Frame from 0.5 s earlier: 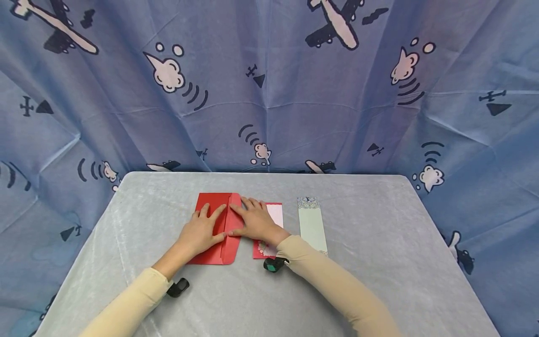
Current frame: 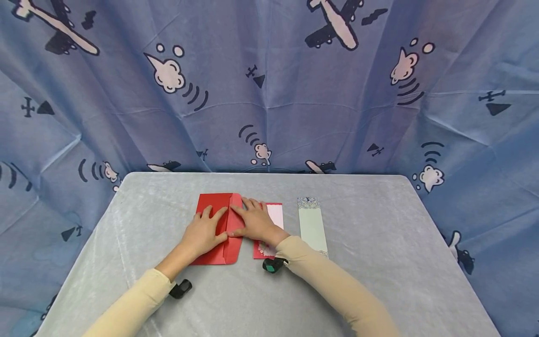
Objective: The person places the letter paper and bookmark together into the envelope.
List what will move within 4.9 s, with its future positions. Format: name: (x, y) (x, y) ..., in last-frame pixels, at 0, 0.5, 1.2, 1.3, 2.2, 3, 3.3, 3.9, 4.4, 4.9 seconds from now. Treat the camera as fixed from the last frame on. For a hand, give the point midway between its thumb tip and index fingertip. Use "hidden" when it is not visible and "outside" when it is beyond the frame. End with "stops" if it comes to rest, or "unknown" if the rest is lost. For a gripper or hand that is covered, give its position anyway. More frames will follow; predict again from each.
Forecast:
right hand: (240, 218) (241, 219) (240, 219) (241, 219) (241, 219) (240, 218) (240, 218) (244, 215) (258, 209) (276, 211)

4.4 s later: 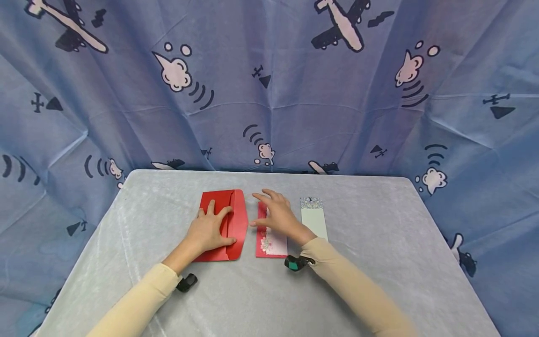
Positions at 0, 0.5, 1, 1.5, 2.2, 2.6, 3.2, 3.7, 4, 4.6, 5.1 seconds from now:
right hand: (261, 209) (279, 210) (286, 216) (288, 220) (289, 220) (289, 220) (288, 222) (289, 220) (289, 220) (287, 215) (285, 211)

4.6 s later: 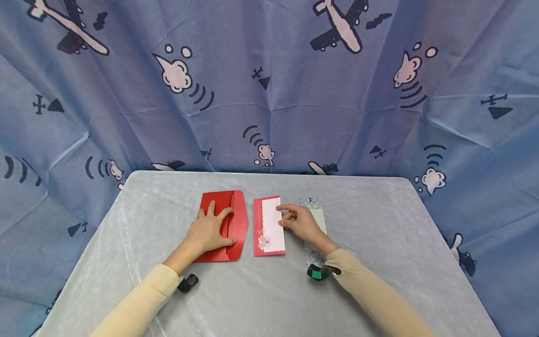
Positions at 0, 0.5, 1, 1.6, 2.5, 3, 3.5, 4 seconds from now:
pink floral letter paper: (269, 226) (267, 223) (259, 219) (252, 219) (248, 219) (248, 222) (247, 223) (244, 223)
right hand: (287, 215) (285, 211) (278, 208) (270, 208) (267, 209) (267, 211) stops

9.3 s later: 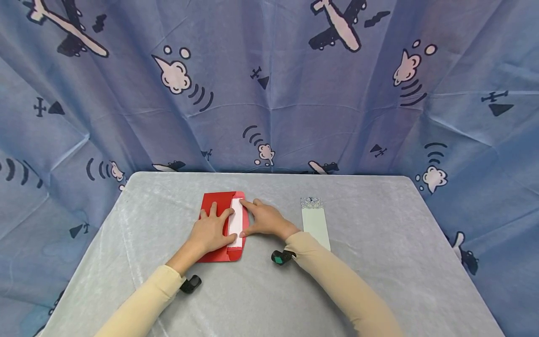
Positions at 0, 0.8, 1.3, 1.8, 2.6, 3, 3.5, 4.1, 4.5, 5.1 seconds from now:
right hand: (249, 217) (248, 216) (247, 214) (245, 213) (242, 212) (242, 212) (241, 213) (243, 213) (250, 210) (270, 207)

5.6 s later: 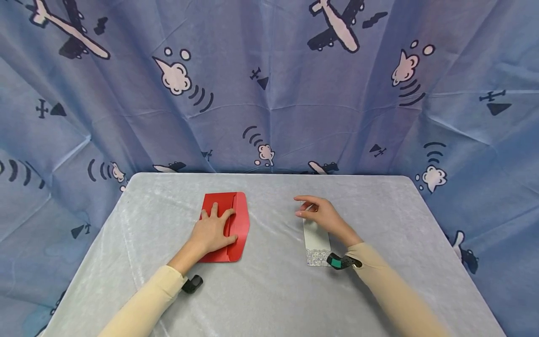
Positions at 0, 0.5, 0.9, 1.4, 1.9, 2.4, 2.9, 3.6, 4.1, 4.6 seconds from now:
pale green bookmark with ornate ends: (316, 230) (316, 230) (316, 230) (316, 231) (316, 230) (316, 229) (317, 228) (314, 225) (301, 229) (290, 230)
right hand: (304, 205) (326, 207) (326, 211) (324, 213) (323, 212) (323, 212) (326, 210) (325, 206) (312, 208) (301, 209)

